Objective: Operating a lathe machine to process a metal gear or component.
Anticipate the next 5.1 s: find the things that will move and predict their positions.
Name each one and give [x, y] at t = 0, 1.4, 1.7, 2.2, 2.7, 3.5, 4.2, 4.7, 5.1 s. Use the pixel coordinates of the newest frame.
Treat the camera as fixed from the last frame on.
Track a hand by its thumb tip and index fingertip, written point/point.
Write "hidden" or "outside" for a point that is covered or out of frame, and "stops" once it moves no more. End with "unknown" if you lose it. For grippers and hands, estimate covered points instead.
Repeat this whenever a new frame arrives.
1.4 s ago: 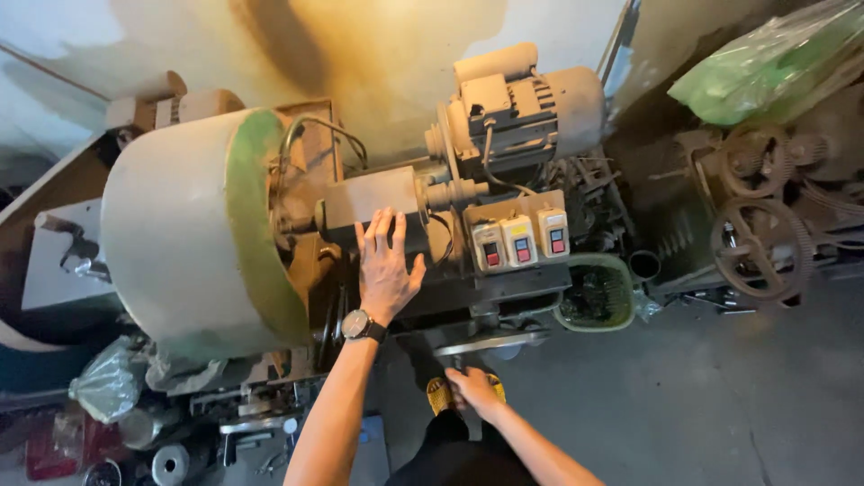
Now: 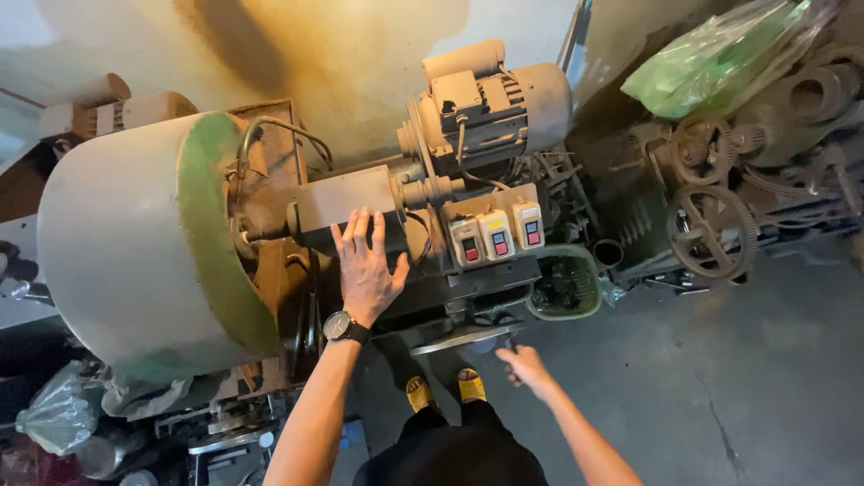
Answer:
small chrome handwheel with crank handle: [229, 443] [229, 443] [229, 443] [229, 443] [229, 443] [229, 443] [208, 437] [235, 437] [232, 440]
left hand: [404, 257]/[377, 213] [408, 257]/[382, 213] [402, 259]/[376, 216] [398, 257]/[373, 215] [410, 258]/[382, 213] [410, 257]/[381, 215] [209, 452]/[195, 469] [227, 431]/[210, 446] [215, 424]/[207, 448]
right hand: [500, 352]/[506, 360] [513, 347]/[522, 354] [468, 364]/[472, 372] [451, 368]/[455, 379] [515, 350]/[525, 358] [502, 357]/[510, 364] [375, 418]/[375, 407] [308, 439]/[309, 421] [315, 432]/[315, 417]

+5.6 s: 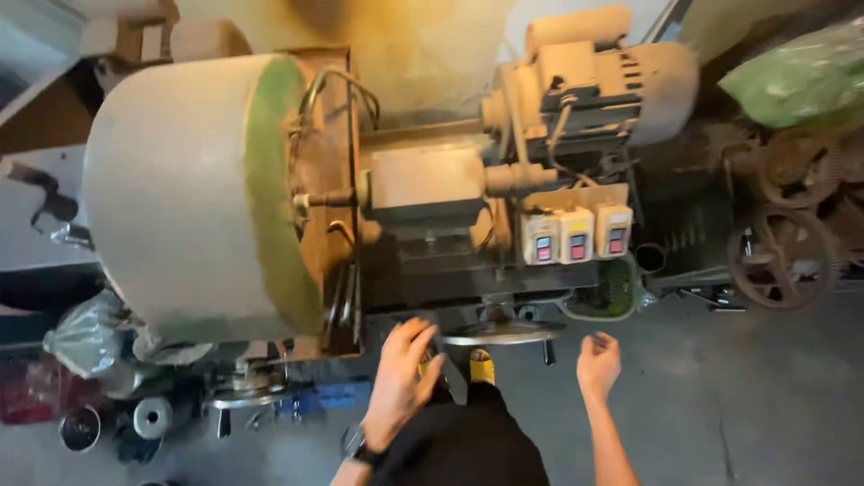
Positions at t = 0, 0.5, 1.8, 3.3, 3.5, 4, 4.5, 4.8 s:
left hand: [438, 360]/[429, 328] [466, 249]/[461, 201] [464, 253]/[458, 202] [460, 259]/[445, 209] [454, 255]/[443, 206] [470, 259]/[456, 205] [459, 260]/[444, 208] [460, 256]/[449, 206]
right hand: [580, 339]/[592, 337] [540, 344]/[544, 348] [547, 349]/[554, 359] [454, 358]/[458, 370] [446, 357]/[449, 369] [548, 344]/[556, 356] [452, 356]/[456, 369] [475, 357]/[479, 368]

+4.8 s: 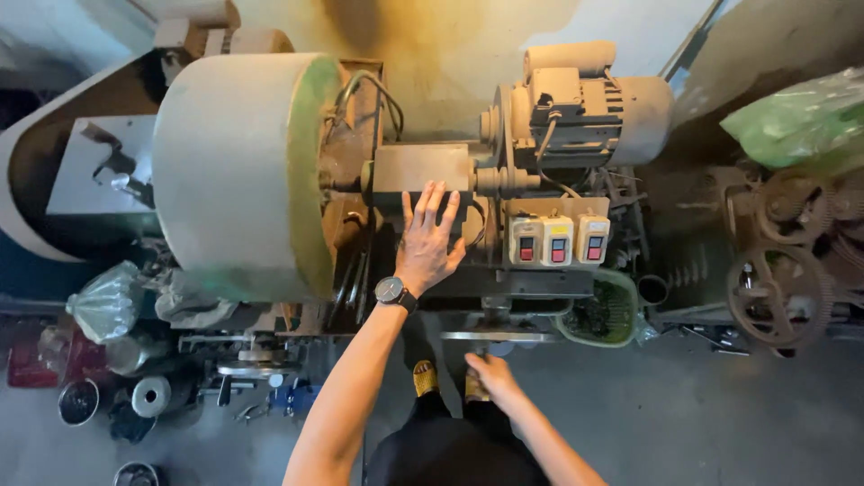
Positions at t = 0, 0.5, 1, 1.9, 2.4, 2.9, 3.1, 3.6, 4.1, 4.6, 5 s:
right hand: [470, 354]/[473, 366] [537, 355]/[546, 364] [433, 356]/[436, 374] [485, 357]/[485, 367] [479, 356]/[485, 369] [538, 355]/[546, 369] [477, 356]/[477, 368] [490, 358]/[490, 370] [538, 359]/[546, 370] [441, 352]/[447, 366] [538, 357]/[543, 368]

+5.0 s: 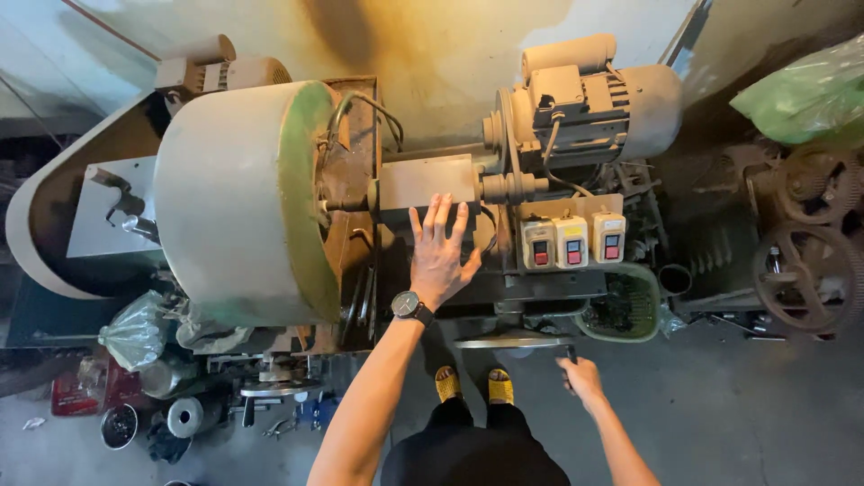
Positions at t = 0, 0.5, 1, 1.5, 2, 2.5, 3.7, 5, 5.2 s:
right hand: [557, 359]/[563, 369] [491, 362]/[493, 372] [510, 363]/[513, 374] [557, 358]/[562, 370] [458, 360]/[462, 375] [557, 356]/[563, 370] [558, 357]/[565, 373] [554, 357]/[560, 367] [553, 361]/[561, 368]

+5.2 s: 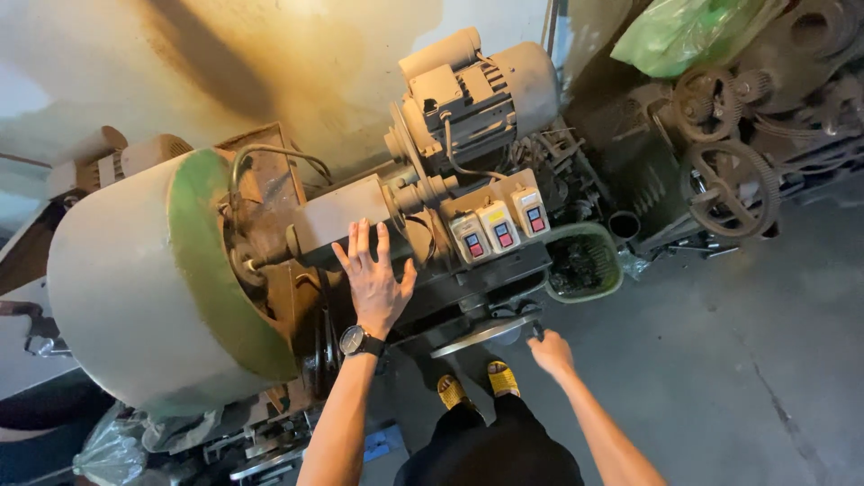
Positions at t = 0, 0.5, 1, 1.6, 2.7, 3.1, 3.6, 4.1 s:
right hand: [529, 341]/[539, 345] [440, 374]/[448, 382] [539, 333]/[545, 340] [445, 373]/[454, 382] [454, 369]/[460, 377] [488, 357]/[493, 363] [535, 337]/[545, 344] [440, 376]/[451, 385]

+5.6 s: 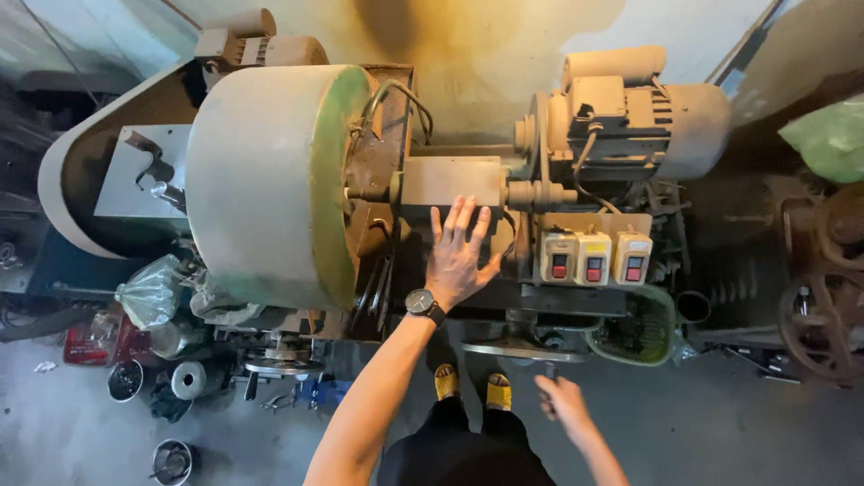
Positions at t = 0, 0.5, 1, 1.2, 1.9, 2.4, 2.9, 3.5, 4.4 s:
left hand: [496, 256]/[484, 207] [499, 257]/[488, 208] [488, 252]/[477, 207] [494, 253]/[482, 207] [510, 257]/[500, 210] [537, 311]/[547, 277] [557, 331]/[560, 281] [464, 351]/[443, 313] [457, 353]/[435, 318]
right hand: [539, 377]/[543, 389] [543, 378]/[548, 389] [463, 369]/[464, 383] [529, 376]/[528, 389] [561, 407]/[572, 408] [604, 352]/[615, 331] [578, 312]/[587, 293] [387, 172]/[357, 161] [380, 175]/[362, 163]

